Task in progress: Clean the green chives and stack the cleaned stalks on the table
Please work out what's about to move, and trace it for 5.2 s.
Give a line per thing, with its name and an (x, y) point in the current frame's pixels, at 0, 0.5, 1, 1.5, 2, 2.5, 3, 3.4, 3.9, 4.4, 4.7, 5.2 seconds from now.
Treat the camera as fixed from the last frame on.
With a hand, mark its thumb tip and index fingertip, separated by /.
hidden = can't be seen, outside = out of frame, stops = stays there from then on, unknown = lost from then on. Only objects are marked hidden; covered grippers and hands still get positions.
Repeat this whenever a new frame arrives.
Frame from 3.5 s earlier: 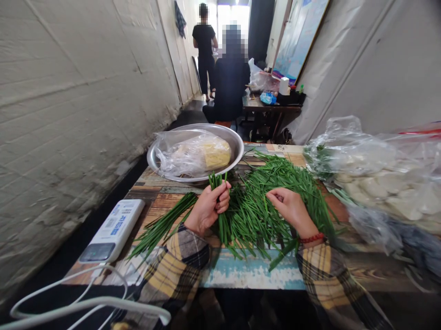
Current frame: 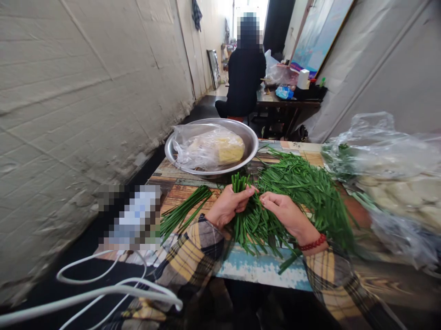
bunch of green chives: (241, 206) (236, 201) (231, 200) (232, 196) (242, 209) (235, 204) (243, 209) (235, 199) (235, 198) stops
left hand: (256, 190)/(256, 193) (245, 180)/(248, 183) (238, 176)/(241, 178) (237, 174)/(238, 180) (257, 192)/(259, 197) (248, 183)/(250, 189) (260, 195)/(260, 198) (244, 179)/(245, 188) (240, 176)/(240, 186) stops
right hand: (261, 201)/(266, 211) (272, 195)/(272, 201) (265, 204)/(264, 204) (275, 191)/(275, 194) (273, 196)/(276, 195) (276, 194)/(273, 197) (258, 210)/(261, 222) (287, 188)/(280, 191) (263, 209)/(252, 202) (283, 193)/(283, 186) (280, 193)/(279, 192) (285, 191)/(280, 198)

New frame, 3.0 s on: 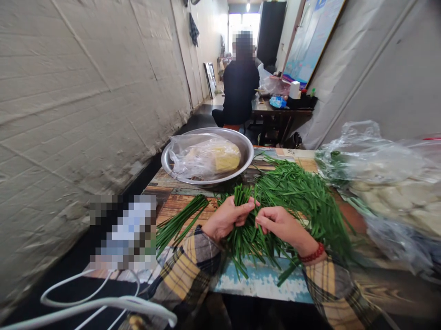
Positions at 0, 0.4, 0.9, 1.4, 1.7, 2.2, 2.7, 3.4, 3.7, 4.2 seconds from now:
bunch of green chives: (239, 219) (231, 209) (231, 207) stops
left hand: (256, 205)/(256, 207) (240, 188)/(241, 197) (235, 185)/(237, 195) stops
right hand: (255, 219)/(258, 232) (282, 196)/(276, 198) (260, 218)/(248, 212) (279, 200)/(280, 194) (277, 201)/(275, 199) (282, 199)/(277, 206) (268, 216)/(267, 210) (284, 198)/(278, 189) (293, 195)/(286, 190) (281, 206)/(281, 206)

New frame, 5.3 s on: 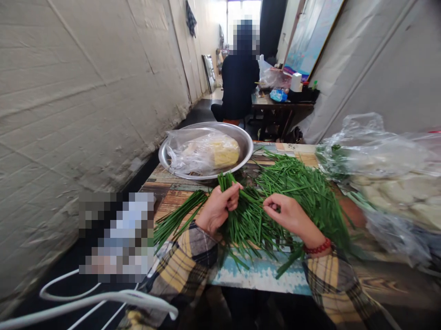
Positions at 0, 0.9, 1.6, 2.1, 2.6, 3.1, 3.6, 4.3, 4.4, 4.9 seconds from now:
bunch of green chives: (231, 205) (229, 203) (237, 212) (237, 211) (226, 204) (232, 204) (227, 203) (227, 204) stops
left hand: (241, 186)/(241, 191) (236, 181)/(236, 188) (252, 194)/(247, 201) (253, 195)/(250, 198) (237, 183)/(237, 187) (238, 185)/(239, 192) (235, 180)/(235, 185) (235, 180)/(236, 186) (235, 180)/(236, 186) (241, 185)/(242, 188)
right hand: (268, 207)/(266, 209) (269, 201)/(267, 204) (259, 207)/(262, 215) (258, 210)/(261, 216) (266, 211)/(265, 214) (273, 201)/(269, 201) (289, 189)/(283, 189) (278, 194)/(276, 194) (278, 194)/(276, 192) (272, 197)/(271, 198)

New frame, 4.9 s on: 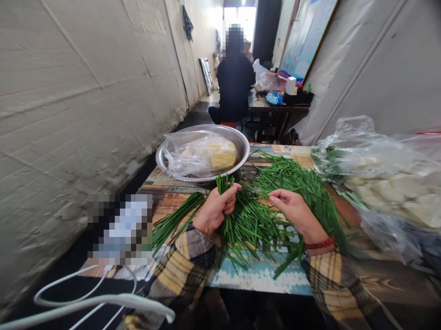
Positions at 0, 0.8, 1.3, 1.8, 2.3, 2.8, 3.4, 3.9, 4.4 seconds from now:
left hand: (238, 187)/(240, 189) (237, 186)/(237, 192) (248, 195)/(250, 198) (245, 192)/(246, 197) (236, 185)/(235, 189) (235, 183)/(236, 189) (233, 183)/(235, 189) (235, 184)/(230, 191) (234, 183)/(236, 190)
right hand: (269, 198)/(268, 199) (268, 197)/(268, 189) (259, 202)/(261, 190) (257, 206)/(254, 195) (282, 189)/(280, 186) (284, 198)/(286, 186) (278, 196)/(275, 191) (271, 198)/(269, 198) (274, 193)/(272, 195)

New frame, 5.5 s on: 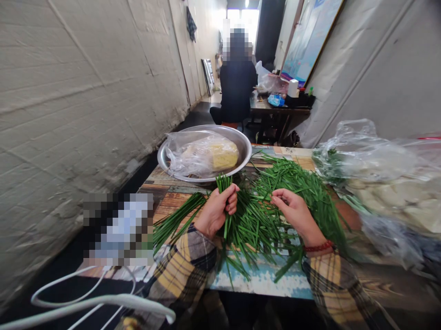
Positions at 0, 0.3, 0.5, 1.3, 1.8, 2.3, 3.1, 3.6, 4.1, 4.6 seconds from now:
left hand: (237, 185)/(238, 192) (237, 186)/(239, 192) (239, 188)/(242, 193) (242, 191)/(238, 195) (242, 193)/(238, 194) (238, 192)/(237, 191) (238, 185)/(241, 191) (238, 185)/(240, 191) (238, 186)/(241, 192) (245, 192)/(245, 194)
right hand: (274, 197)/(272, 197) (284, 191)/(283, 189) (277, 193)/(276, 190) (269, 200)/(266, 201) (274, 198)/(268, 196) (289, 194)/(284, 195) (276, 198)/(272, 197) (273, 203)/(273, 205) (275, 198)/(271, 195) (262, 206)/(258, 203)

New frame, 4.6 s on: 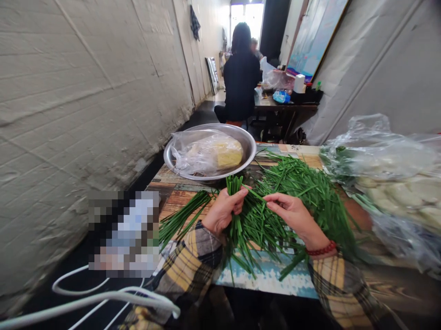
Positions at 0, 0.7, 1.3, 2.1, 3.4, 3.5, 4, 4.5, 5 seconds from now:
bunch of green chives: (235, 209) (229, 202) (230, 203) (233, 204) (234, 207) (235, 208) (230, 203) stops
left hand: (249, 190)/(249, 192) (235, 184)/(234, 186) (238, 181)/(240, 186) (241, 182)/(241, 188) (245, 187)/(248, 189) (248, 190)/(250, 190) (241, 184)/(239, 187) (233, 183)/(234, 183) (238, 182)/(240, 184)
right hand: (267, 204)/(263, 201) (289, 193)/(284, 192) (285, 196)/(277, 195) (269, 201)/(262, 192) (277, 199)/(267, 199) (272, 202)/(261, 203) (283, 202)/(275, 206) (276, 199)/(265, 194) (275, 194)/(266, 194)

